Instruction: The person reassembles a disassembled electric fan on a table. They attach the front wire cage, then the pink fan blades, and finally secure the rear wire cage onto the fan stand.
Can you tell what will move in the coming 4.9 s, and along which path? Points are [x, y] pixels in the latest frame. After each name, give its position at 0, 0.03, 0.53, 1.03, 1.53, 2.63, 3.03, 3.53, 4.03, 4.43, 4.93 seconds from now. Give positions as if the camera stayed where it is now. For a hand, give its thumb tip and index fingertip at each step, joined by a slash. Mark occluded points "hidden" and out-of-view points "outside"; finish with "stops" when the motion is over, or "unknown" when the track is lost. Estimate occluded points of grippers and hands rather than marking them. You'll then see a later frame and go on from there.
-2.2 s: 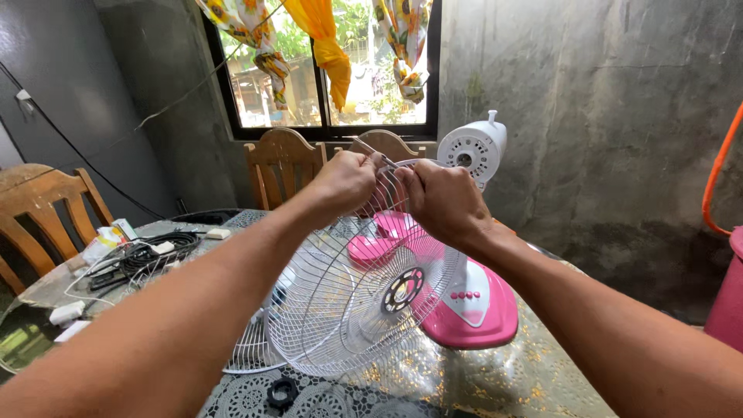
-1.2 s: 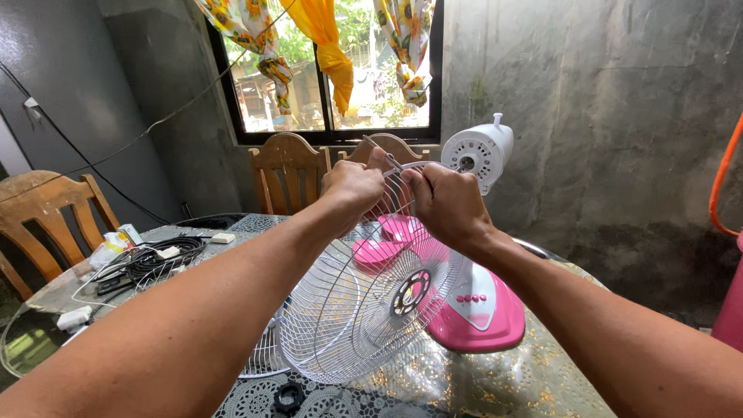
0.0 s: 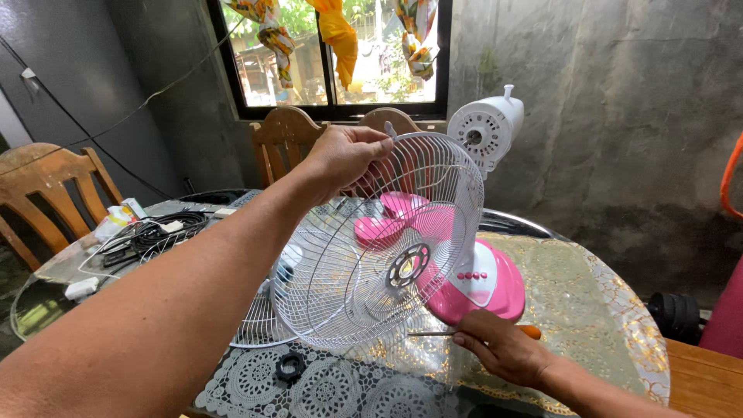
white wire fan cage with open hub: [381, 244] [381, 245] [387, 247] [391, 249] [396, 251] [388, 265] [392, 278] [396, 254] [379, 192] [383, 155] [408, 153]
orange-handled screwdriver: [478, 333] [478, 335] [468, 357] [467, 357] [471, 366] [462, 374] stops
left hand: [391, 144]/[398, 146] [392, 144]/[399, 146] [395, 148]/[398, 147] [399, 152]/[401, 151] [406, 156]/[408, 148] [408, 154]/[421, 158] [413, 165]/[432, 168] [448, 178]/[447, 156] [441, 294]/[448, 238] [403, 299]/[402, 252] [352, 272]/[350, 222]
right hand: [459, 340]/[462, 337] [458, 343]/[461, 339] [455, 368]/[445, 363] [459, 374]/[440, 357] [457, 377]/[454, 374] [421, 162]/[435, 189] [418, 150]/[406, 178] [428, 90]/[403, 149] [460, 172]/[445, 172] [509, 164]/[488, 144] [554, 171]/[530, 153]

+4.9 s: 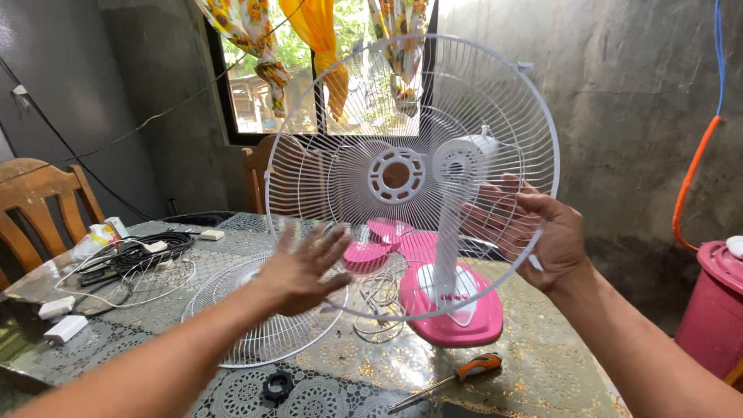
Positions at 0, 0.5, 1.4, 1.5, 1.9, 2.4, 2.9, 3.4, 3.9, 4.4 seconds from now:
white wire fan cage with open hub: [403, 175] [415, 187] [433, 178] [432, 177] [432, 180] [428, 185] [427, 189] [422, 182] [432, 169] [432, 163]
left hand: [351, 279]/[348, 235] [286, 203]/[273, 161] [294, 191]/[297, 200] [298, 187]/[298, 196] [292, 185]/[298, 194] [267, 178]/[279, 201] [270, 194]/[278, 206] [310, 224]/[328, 229] [302, 215]/[327, 224] [301, 211]/[318, 221]
right hand: [521, 194]/[502, 179] [544, 199]/[518, 185] [569, 190]/[543, 168] [568, 189]/[542, 167] [570, 188]/[540, 170] [570, 188]/[538, 172] [567, 187]/[537, 175] [567, 186]/[538, 174] [639, 198]/[531, 181] [506, 226]/[448, 216]

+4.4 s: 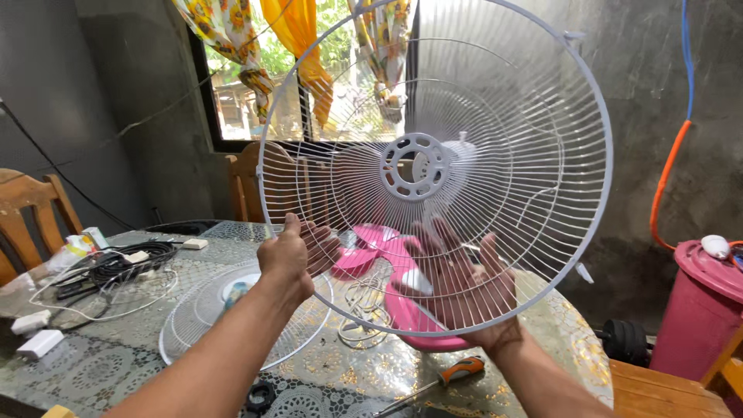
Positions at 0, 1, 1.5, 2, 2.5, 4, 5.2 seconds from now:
white wire fan cage with open hub: [420, 166] [374, 168] [369, 174] [369, 149] [400, 162] [450, 177] [428, 196]
left hand: [289, 216]/[307, 227] [250, 225]/[275, 234] [270, 258]/[293, 259] [318, 272]/[346, 263] [333, 266]/[336, 262] [327, 171]/[321, 186] [468, 12]/[456, 85]
right hand: [496, 228]/[437, 218] [584, 188]/[572, 179] [559, 186]/[503, 176] [488, 197]/[463, 189] [572, 159]/[546, 165] [587, 126]/[567, 139] [564, 132]/[546, 140]

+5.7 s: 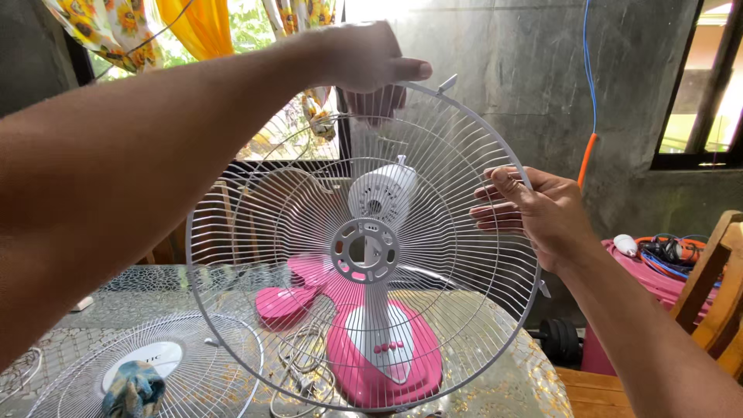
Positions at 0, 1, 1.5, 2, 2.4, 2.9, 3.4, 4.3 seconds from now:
white wire fan cage with open hub: [365, 247] [361, 220] [356, 218] [350, 230] [346, 234] [346, 236] [362, 223] [365, 248]
left hand: [426, 67]/[389, 103] [252, 155]/[248, 129] [239, 192]/[251, 204] [231, 211]/[246, 228] [227, 214]/[241, 228] [229, 219]/[243, 234] [237, 207]/[254, 222] [245, 206]/[258, 220]
right hand: [501, 171]/[486, 177] [494, 165]/[488, 170] [489, 168]/[483, 173] [476, 172]/[478, 178] [468, 175]/[469, 181] [461, 176]/[470, 181] [404, 195]/[443, 127] [393, 161]/[400, 121]

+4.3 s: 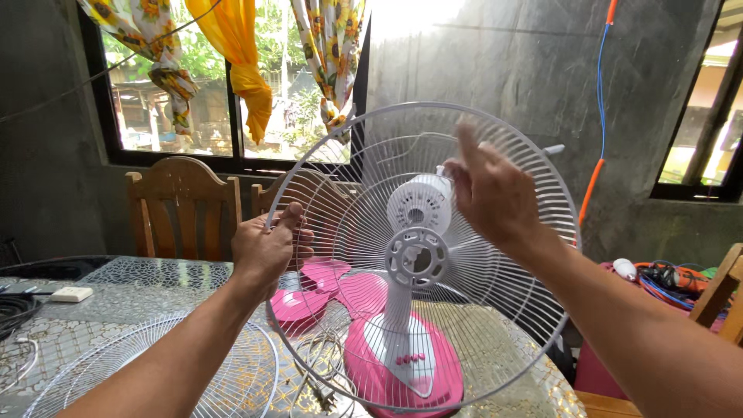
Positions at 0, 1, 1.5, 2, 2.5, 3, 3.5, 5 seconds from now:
white wire fan cage with open hub: [419, 258] [432, 247] [432, 256] [439, 226] [402, 226] [389, 214] [399, 200] [398, 221]
left hand: [297, 205]/[304, 221] [302, 203]/[308, 221] [303, 203]/[309, 220] [299, 195]/[309, 213] [269, 202]/[277, 220] [256, 190]/[268, 205] [269, 184]/[278, 200] [286, 195]/[283, 215]
right hand: [453, 171]/[464, 131] [463, 146]/[480, 145] [434, 183]/[460, 186] [406, 219]/[436, 156] [399, 319]/[395, 272] [426, 381]/[404, 364] [434, 365]/[435, 362] [394, 291]/[401, 270]

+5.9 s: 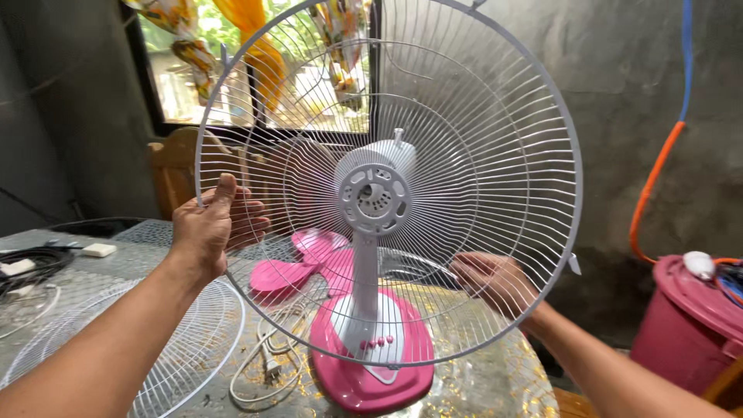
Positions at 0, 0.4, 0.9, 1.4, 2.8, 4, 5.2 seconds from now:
white wire fan cage with open hub: [378, 195] [368, 190] [358, 187] [354, 186] [362, 189] [366, 194] [364, 182]
pink and white fan stand with motor: [365, 265] [365, 265] [365, 265] [367, 269] [359, 266] [338, 262] [338, 262]
left hand: [230, 177]/[246, 196] [222, 168]/[238, 187] [210, 161]/[226, 181] [208, 160]/[228, 179] [219, 160]/[238, 180] [223, 161]/[237, 180] [246, 142]/[257, 160]
right hand: [456, 267]/[455, 260] [480, 232]/[468, 219] [403, 299]/[404, 284] [376, 304]/[395, 296] [407, 277]/[400, 285] [591, 155]/[490, 174] [522, 160]/[492, 174]

